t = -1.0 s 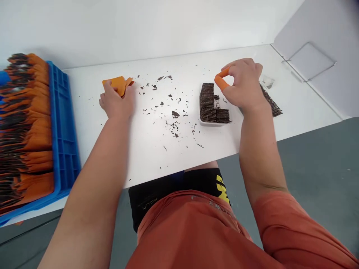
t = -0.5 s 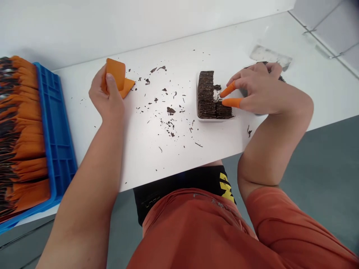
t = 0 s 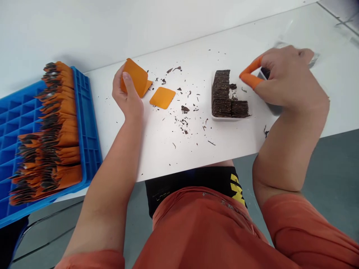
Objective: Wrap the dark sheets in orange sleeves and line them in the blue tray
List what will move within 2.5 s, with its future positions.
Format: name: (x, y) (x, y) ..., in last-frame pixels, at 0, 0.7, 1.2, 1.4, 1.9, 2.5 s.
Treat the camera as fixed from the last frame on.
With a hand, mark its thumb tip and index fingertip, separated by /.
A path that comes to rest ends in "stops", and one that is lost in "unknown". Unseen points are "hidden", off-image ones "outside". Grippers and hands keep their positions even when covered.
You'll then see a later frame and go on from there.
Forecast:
orange sleeve with dark lining: (135, 77) (189, 93) (190, 106) (186, 106) (191, 106) (197, 107)
left hand: (122, 84)/(122, 69) (197, 108)/(192, 86) (205, 104)/(190, 101) (203, 104)/(187, 101) (205, 102)/(188, 99) (204, 110)/(195, 100)
right hand: (241, 77)/(240, 79) (196, 89)/(201, 93) (181, 115)/(200, 111) (183, 114)/(196, 112) (193, 112)/(193, 104) (199, 104)/(205, 104)

